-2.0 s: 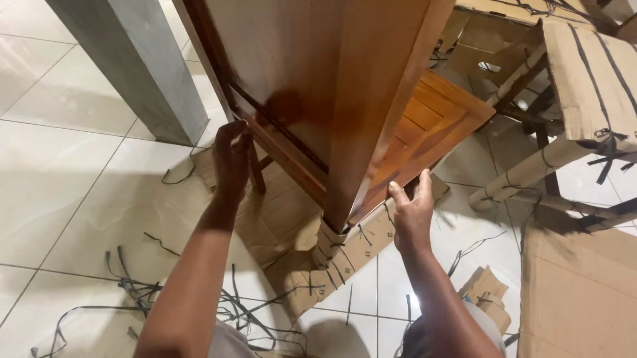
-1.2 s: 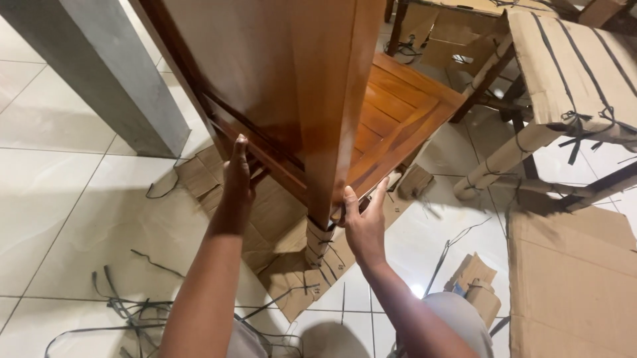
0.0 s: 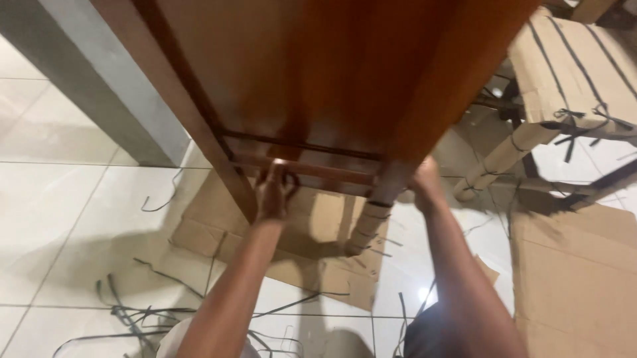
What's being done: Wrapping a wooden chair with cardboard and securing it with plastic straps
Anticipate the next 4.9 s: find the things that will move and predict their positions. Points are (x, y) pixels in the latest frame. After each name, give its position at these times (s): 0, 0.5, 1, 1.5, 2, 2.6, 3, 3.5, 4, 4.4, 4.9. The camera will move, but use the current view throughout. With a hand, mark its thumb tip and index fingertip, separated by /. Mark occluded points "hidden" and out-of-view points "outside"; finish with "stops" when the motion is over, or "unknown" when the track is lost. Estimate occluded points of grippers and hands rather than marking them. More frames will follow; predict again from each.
varnished wooden chair with carved back: (318, 104) (320, 108) (320, 116) (337, 111) (351, 107) (361, 113) (365, 117) (367, 112) (361, 118) (350, 128) (357, 135)
large flattened cardboard sheet: (284, 234) (295, 235) (295, 236) (301, 224) (309, 218) (304, 224) (304, 226) (305, 223) (307, 234) (302, 249) (302, 256)
left hand: (282, 163)/(275, 165) (228, 160)/(221, 176) (233, 155)/(228, 158) (254, 152)/(248, 154) (320, 199)/(318, 174) (349, 194)/(354, 170) (315, 151)/(257, 139) (302, 141)/(296, 152) (316, 168)/(311, 179) (327, 191)/(324, 203) (313, 208)/(311, 211)
right hand: (405, 163)/(407, 147) (428, 160)/(418, 169) (379, 208)/(421, 178) (400, 189)/(428, 147) (440, 155)/(467, 121) (412, 189)/(422, 167) (347, 189)/(405, 159) (375, 179)/(420, 140) (404, 193)/(432, 159) (410, 192)/(420, 169) (417, 199)/(437, 179)

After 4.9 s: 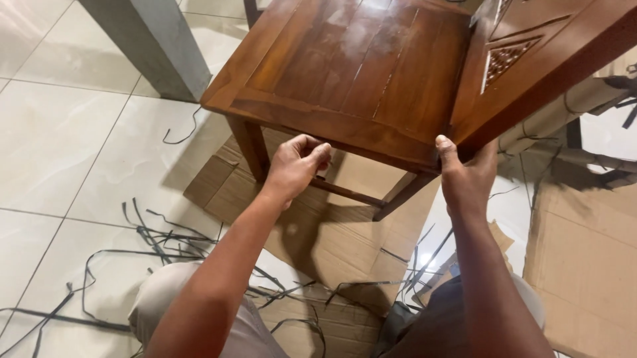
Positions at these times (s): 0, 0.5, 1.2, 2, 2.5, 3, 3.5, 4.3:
curled cardboard sleeve: (487, 244) (487, 244) (487, 244) (487, 244) (524, 290) (595, 285) outside (506, 203)
left hand: (331, 148)/(329, 152) (343, 175)/(340, 171) (390, 205)/(390, 204) (474, 259)/(480, 257) (466, 246)/(468, 238) (472, 248)/(473, 239) (506, 241)/(510, 206) (412, 206)/(424, 206)
right hand: (441, 145)/(466, 125) (438, 157)/(460, 132) (462, 183)/(472, 161) (479, 288)/(490, 288) (450, 295)/(482, 313) (481, 296)/(516, 312) (466, 261)/(512, 249) (445, 224)/(447, 176)

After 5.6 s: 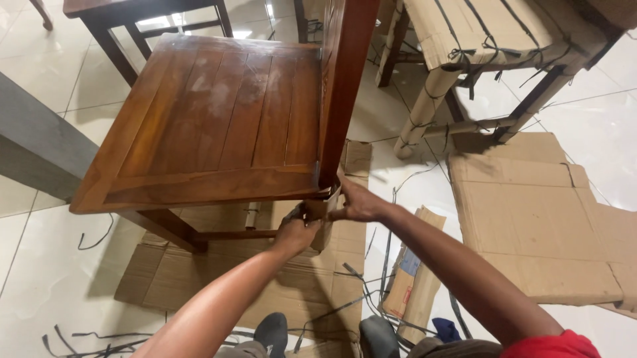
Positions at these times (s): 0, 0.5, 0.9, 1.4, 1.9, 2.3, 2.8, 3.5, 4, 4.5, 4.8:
left hand: (320, 220)/(312, 220) (319, 230)/(309, 233) (312, 233)/(308, 229) (317, 228)/(313, 224) (321, 229)/(316, 226) (319, 225)/(313, 224) (313, 223)/(308, 205) (336, 221)/(313, 214) (330, 225)/(330, 208) (316, 232)/(335, 209) (334, 215)/(319, 215)
right hand: (326, 218)/(323, 181) (317, 224)/(322, 180) (314, 227)/(333, 183) (317, 227)/(323, 191) (325, 223)/(338, 196) (322, 228)/(327, 195) (322, 227)/(316, 212) (319, 226)/(312, 204) (319, 223)/(318, 205) (324, 215)/(323, 208) (321, 216)/(320, 211)

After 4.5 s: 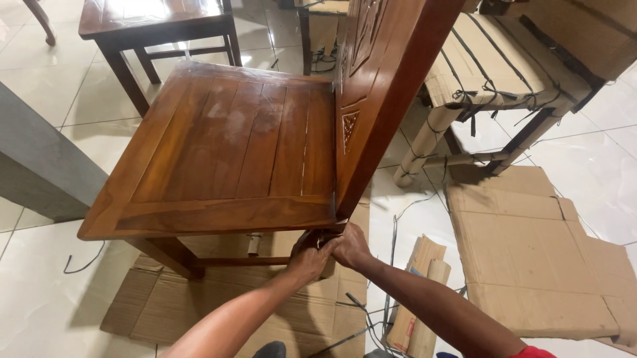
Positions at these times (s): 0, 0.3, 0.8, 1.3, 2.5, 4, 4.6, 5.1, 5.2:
left hand: (320, 257)/(340, 234) (342, 241)/(326, 241) (336, 245)/(324, 234) (325, 243)/(328, 236) (322, 238)/(327, 231) (331, 247)/(327, 240) (320, 248)/(314, 230) (294, 265)/(292, 248) (292, 268)/(291, 255)
right hand: (332, 241)/(331, 234) (329, 242)/(328, 237) (329, 241)/(326, 235) (324, 241)/(329, 237) (321, 235)/(329, 237) (327, 242)/(327, 238) (326, 253)/(331, 229) (321, 263)/(330, 227) (321, 265)/(330, 228)

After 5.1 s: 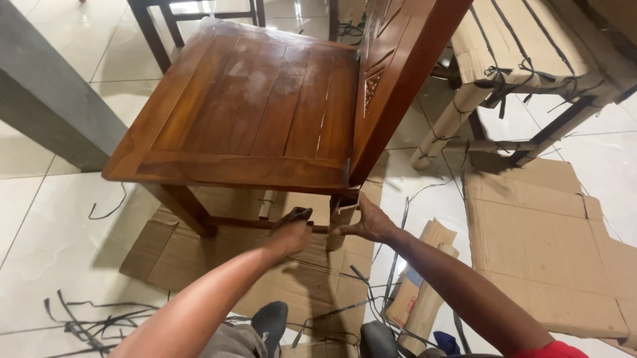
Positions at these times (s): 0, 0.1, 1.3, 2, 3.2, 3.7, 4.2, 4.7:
curled cardboard sleeve: (338, 223) (339, 222) (352, 215) stops
black plastic strap: hidden hidden hidden hidden outside (155, 334) (182, 290) (172, 305)
left hand: (306, 234)/(305, 219) (304, 237)/(303, 226) (222, 263)/(221, 260) (168, 316)/(171, 312) outside (140, 318)/(144, 302) (155, 293)/(167, 282) (115, 341)/(118, 333)
right hand: (333, 232)/(344, 200) (333, 234)/(344, 201) (309, 305)/(306, 284) (274, 322)/(269, 305) (241, 335)/(234, 325) (204, 310)/(207, 300) (196, 298)/(200, 300) (227, 291)/(224, 280)

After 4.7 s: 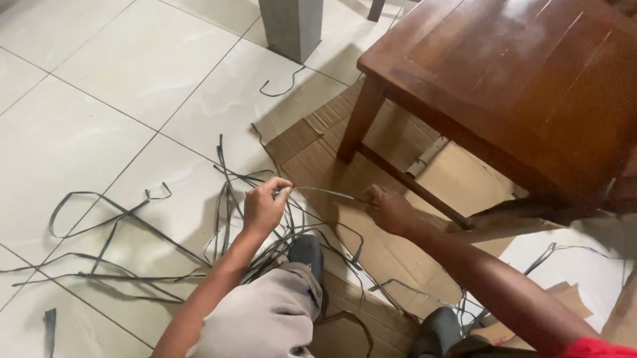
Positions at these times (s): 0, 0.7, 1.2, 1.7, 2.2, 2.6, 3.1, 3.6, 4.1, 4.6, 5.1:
black plastic strap: (328, 192) (320, 221) (319, 229) (323, 230) (324, 229) (324, 231) (326, 235) (326, 237) (325, 238) (300, 245) (291, 251)
tangled bunch of black plastic straps: (239, 239) (239, 239) (239, 239) (203, 271) (161, 248) (197, 246) (213, 244) stops
black plastic strap: hidden hidden hidden hidden hidden hidden (215, 269) (221, 273) (223, 271) (265, 258) (285, 261)
left hand: (287, 191)/(290, 187) (245, 235)/(240, 226) (240, 296)/(219, 282) (243, 288)/(232, 283) (151, 248)/(148, 242) (209, 272)/(189, 261) (229, 272)/(225, 271) (234, 278)/(227, 276) (230, 275)/(229, 276) (270, 253)/(268, 252) (286, 261)/(285, 257)
right hand: (368, 210)/(368, 200) (341, 240)/(339, 230) (333, 248)/(332, 242) (335, 255)/(331, 248) (334, 252)/(332, 243) (333, 257)/(333, 249) (335, 261)/(334, 254) (334, 262)/(333, 255) (336, 261)/(336, 254) (301, 247)/(302, 247) (290, 252)/(292, 257)

